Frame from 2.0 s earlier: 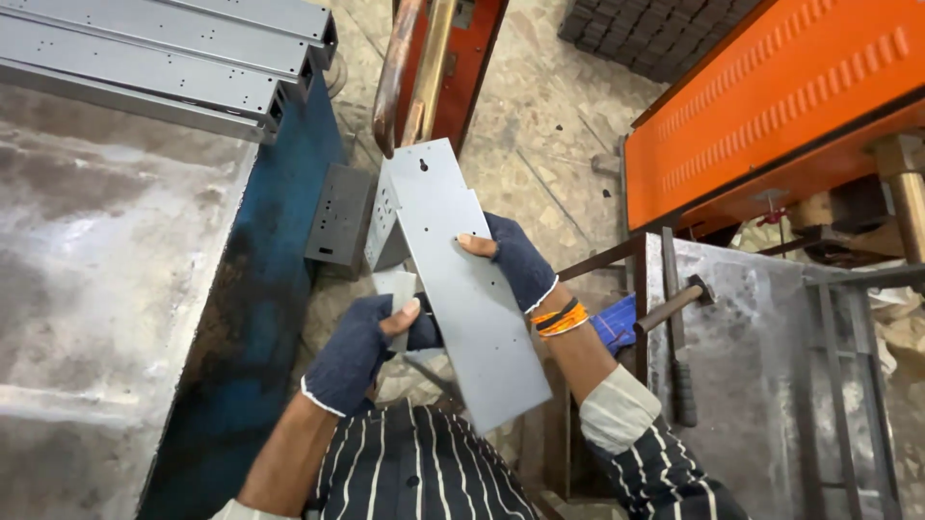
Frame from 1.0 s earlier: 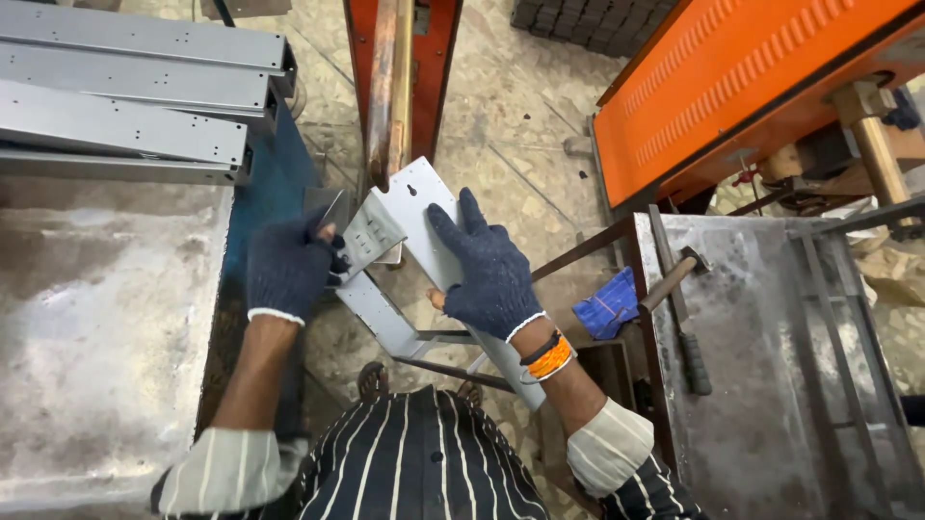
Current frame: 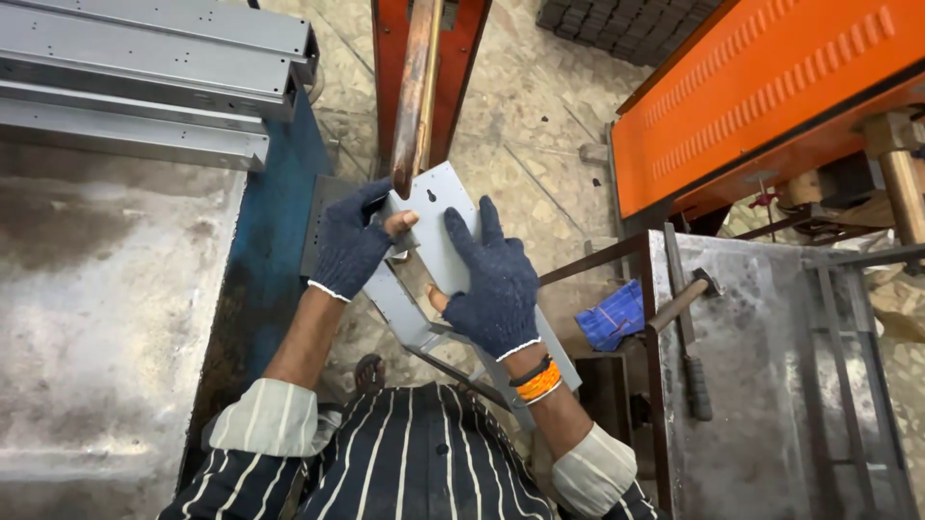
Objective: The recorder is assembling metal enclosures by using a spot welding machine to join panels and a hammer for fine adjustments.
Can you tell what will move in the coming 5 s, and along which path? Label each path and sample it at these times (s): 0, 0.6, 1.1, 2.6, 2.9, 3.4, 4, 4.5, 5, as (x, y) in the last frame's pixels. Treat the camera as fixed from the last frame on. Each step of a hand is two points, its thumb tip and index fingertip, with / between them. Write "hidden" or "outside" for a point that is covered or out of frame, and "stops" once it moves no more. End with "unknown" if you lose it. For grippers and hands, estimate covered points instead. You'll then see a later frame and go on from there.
grey sheet-metal enclosure frame: (448, 282) (451, 272) (451, 274) (450, 298) (459, 303) stops
left hand: (415, 216)/(394, 185) (417, 207)/(382, 154) (420, 205)/(411, 177) (402, 200)/(406, 186) (402, 195)/(401, 181) (405, 193)/(404, 177) (403, 192)/(401, 177) (406, 191)/(406, 177) (405, 204)/(421, 180)
right hand: (433, 292)/(448, 212) (440, 295)/(452, 210) (443, 293)/(453, 213) (429, 276)/(454, 183) (430, 279)/(453, 183) (436, 272)/(452, 182) (432, 269)/(446, 190) (430, 270)/(450, 192) (430, 275)/(454, 198)

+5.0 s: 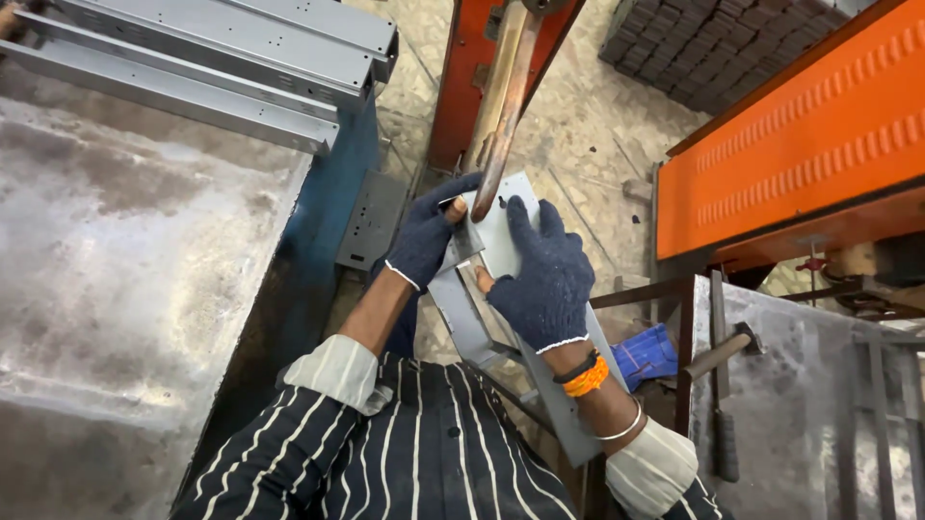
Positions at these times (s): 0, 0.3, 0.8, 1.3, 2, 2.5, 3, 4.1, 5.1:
grey sheet-metal enclosure frame: (506, 311) (506, 317) (506, 315) (505, 318) (504, 322) (505, 322) (507, 319) (503, 301) (546, 283)
left hand: (465, 202)/(481, 183) (472, 197)/(482, 184) (475, 200)/(486, 188) (472, 215)/(475, 190) (498, 241)/(476, 193) (498, 233)/(477, 190) (495, 240)/(477, 192) (484, 219)/(457, 172) (501, 260)/(459, 205)
right hand: (479, 274)/(515, 203) (481, 271)/(516, 201) (480, 271)/(521, 203) (485, 284)/(521, 208) (487, 289)/(523, 210) (487, 276)/(526, 208) (483, 279)/(526, 212) (472, 260)/(509, 186) (507, 277)/(512, 204)

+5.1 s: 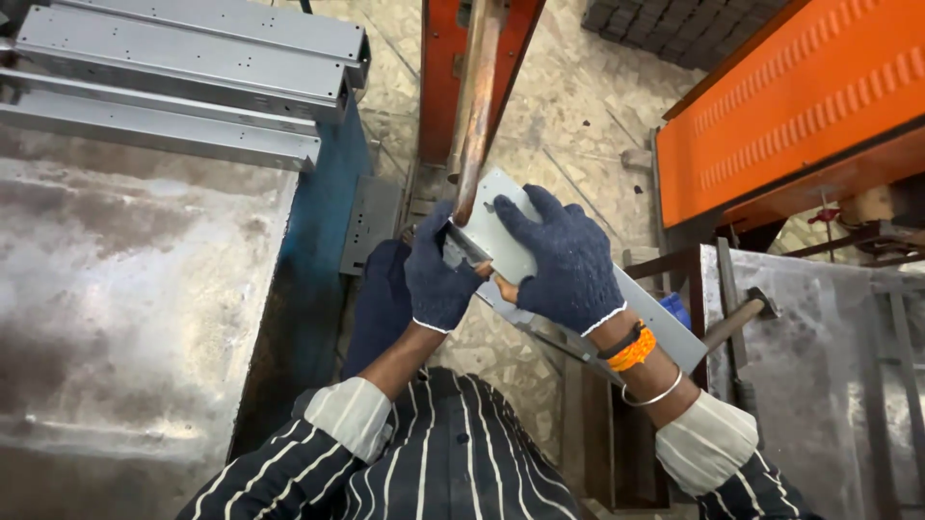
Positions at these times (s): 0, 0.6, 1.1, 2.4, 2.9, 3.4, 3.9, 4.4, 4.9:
grey sheet-metal enclosure frame: (542, 282) (533, 294) (506, 323) (621, 427) (620, 366) (625, 328) (614, 331) (586, 348) (573, 362)
small flat metal strip: hidden hidden hidden (537, 296) (616, 315) (652, 249) (652, 270) (633, 265) (665, 306)
wooden-handled hammer: (737, 318) (737, 318) (737, 318) (737, 318) (737, 318) (737, 318) (747, 305) (761, 322) (704, 339)
left hand: (494, 261)/(445, 209) (488, 259)/(445, 206) (480, 266)/(454, 207) (517, 315)/(515, 304) (592, 330)/(593, 349) (643, 263)/(632, 287) (641, 277)/(622, 296) (628, 281)/(603, 298) (650, 326)/(628, 323)
right hand: (500, 281)/(495, 206) (490, 280)/(499, 205) (475, 295)/(501, 212) (575, 362)/(623, 312) (652, 326)/(719, 302) (713, 303)/(728, 295) (729, 319)/(730, 325) (773, 329)/(756, 317) (730, 347)/(707, 340)

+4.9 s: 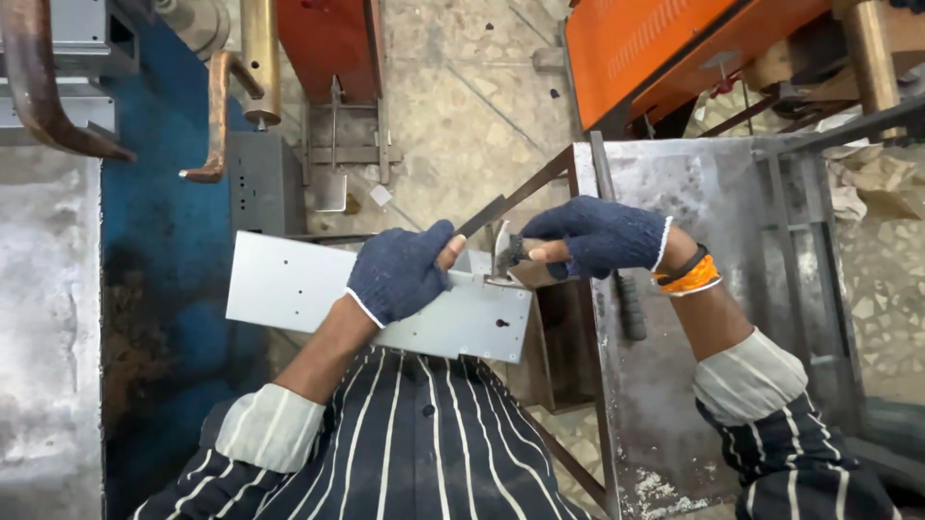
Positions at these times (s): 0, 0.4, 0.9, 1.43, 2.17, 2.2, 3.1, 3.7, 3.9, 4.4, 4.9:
grey sheet-metal enclosure frame: (379, 296) (373, 295) (361, 286) (353, 279) (360, 303) (359, 305) (366, 309) (357, 323) (358, 327) (352, 340) (342, 349)
small flat metal strip: (478, 220) (474, 224) (457, 213) (443, 208) (394, 198) (392, 197) (395, 199) (381, 213) (375, 213) (340, 231) (342, 264)
wooden-handled hammer: (520, 250) (534, 233) (537, 258) (528, 264) (636, 228) (636, 225) (501, 244) (624, 196) (627, 184) (621, 219) (621, 219)
left hand: (459, 244)/(445, 244) (453, 249)/(439, 258) (439, 232)/(426, 239) (430, 225)/(413, 241) (387, 212)/(382, 240) (385, 213)/(380, 241) (391, 217)/(387, 242) (374, 236)/(371, 259) (366, 236)/(367, 263) (326, 254)/(339, 280) (329, 289)/(340, 315)
right hand: (538, 254)/(529, 251) (535, 249)/(541, 252) (547, 253)/(534, 247) (538, 254)/(526, 260) (615, 242)/(641, 233) (619, 240)/(642, 235) (497, 275)/(516, 226) (600, 223)/(628, 202) (592, 226)/(627, 188) (478, 292)/(450, 270) (440, 243)/(429, 251)

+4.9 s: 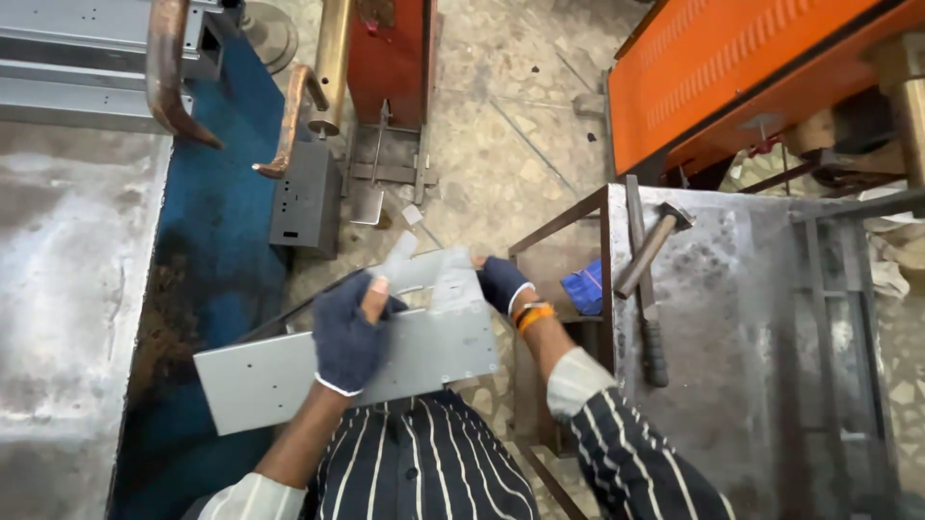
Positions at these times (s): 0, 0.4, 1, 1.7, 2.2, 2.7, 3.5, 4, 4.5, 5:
grey sheet-metal enclosure frame: (376, 344) (404, 316) (475, 242) (389, 274) (308, 260) (265, 267) (208, 330) (202, 270) (226, 246) (186, 268)
small flat metal strip: (396, 259) (416, 284) (419, 262) (353, 218) (361, 218) outside (195, 216) (200, 160) (211, 114) (200, 187)
left hand: (382, 279)/(387, 306) (399, 303)/(401, 320) (404, 277)/(416, 298) (334, 241)/(328, 249) (358, 244)/(351, 242) outside (167, 233)/(186, 268) (165, 174)/(202, 219) (183, 132)/(211, 172) (158, 206)/(197, 211)
right hand: (475, 257)/(463, 263) (473, 246)/(477, 253) (500, 219)/(500, 208) (453, 285)/(444, 268) (375, 283)/(372, 267) (354, 291)/(361, 269) (331, 289)/(341, 270) (249, 261)/(326, 162) (289, 209)/(330, 134) (258, 228)/(319, 145)

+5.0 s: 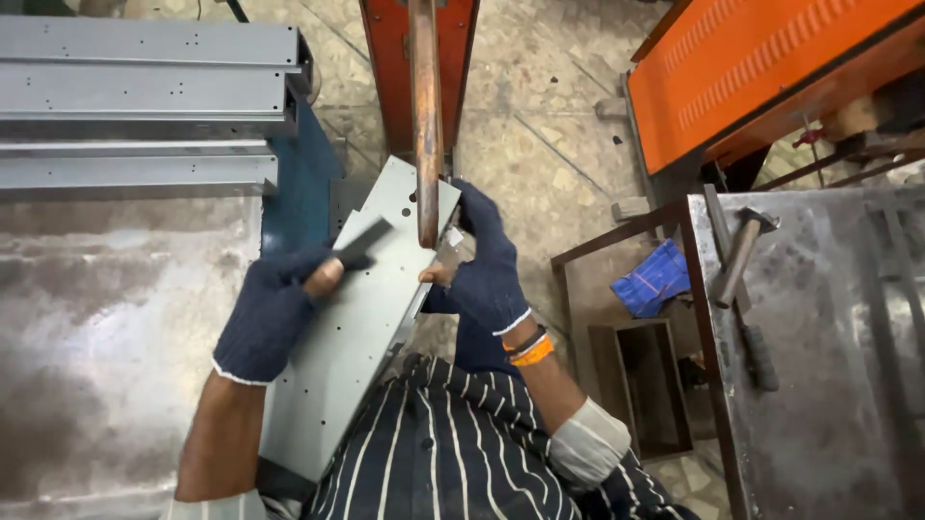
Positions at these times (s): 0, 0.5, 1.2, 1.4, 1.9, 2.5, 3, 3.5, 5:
small flat metal strip: (361, 243) (447, 295) (479, 209) (461, 196) (443, 187) hidden hidden hidden hidden
left hand: (337, 266)/(355, 264) (368, 290)/(350, 233) (385, 241)/(371, 193) (387, 236)/(373, 193) (386, 229)/(372, 193) (383, 220)/(374, 195) (370, 223)/(360, 200) (372, 222)/(360, 200) (377, 245)/(372, 222)
right hand: (414, 272)/(461, 189) (444, 309)/(443, 302) (484, 214)/(477, 196) (461, 199)/(453, 184) (454, 192)/(433, 177) (456, 194)/(439, 172) (446, 209)/(435, 186) (422, 267)/(450, 192) (424, 285)/(469, 227)

